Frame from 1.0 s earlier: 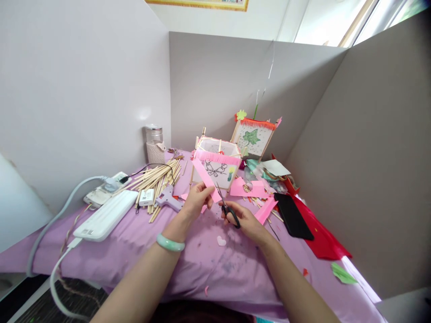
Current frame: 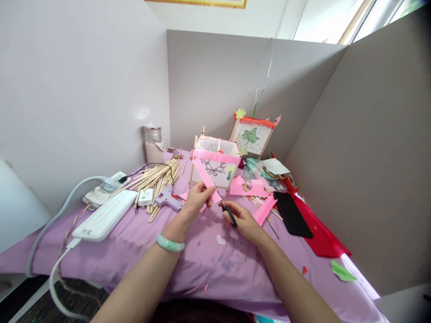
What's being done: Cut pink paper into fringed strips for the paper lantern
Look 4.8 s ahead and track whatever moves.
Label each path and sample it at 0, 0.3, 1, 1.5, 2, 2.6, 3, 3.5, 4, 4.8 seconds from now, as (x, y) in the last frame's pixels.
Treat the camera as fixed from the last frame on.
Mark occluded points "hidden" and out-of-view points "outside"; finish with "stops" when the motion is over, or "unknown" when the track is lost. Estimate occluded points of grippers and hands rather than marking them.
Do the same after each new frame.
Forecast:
pink paper strip: (207, 180) (207, 180) (210, 183) (209, 184) (211, 186) (213, 189) (212, 189) (214, 192) (213, 194) (216, 198)
black-handled scissors: (226, 209) (226, 209) (226, 211) (225, 212) (225, 212) (227, 214) (225, 213) (227, 216) stops

